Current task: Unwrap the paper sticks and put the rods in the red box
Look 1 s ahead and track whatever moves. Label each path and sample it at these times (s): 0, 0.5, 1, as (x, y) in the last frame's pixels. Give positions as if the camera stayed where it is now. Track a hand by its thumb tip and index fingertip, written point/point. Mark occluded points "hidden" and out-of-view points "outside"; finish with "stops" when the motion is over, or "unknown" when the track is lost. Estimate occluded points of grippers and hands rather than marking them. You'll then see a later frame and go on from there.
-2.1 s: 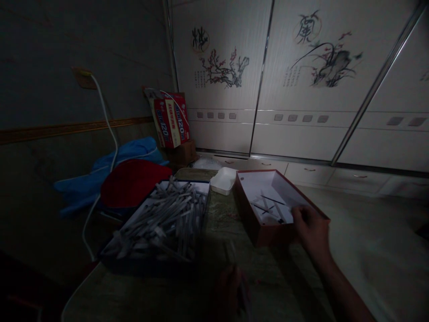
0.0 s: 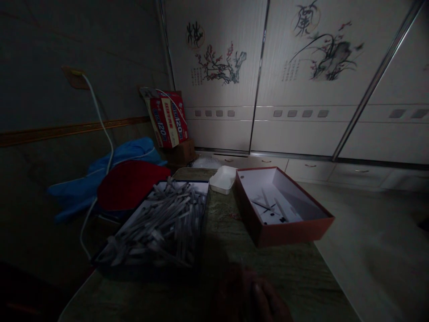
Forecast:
white paper stick wrapper: (244, 279) (279, 194) hidden
left hand: (243, 271)/(252, 279) (238, 282)/(244, 281) (208, 266)/(213, 259)

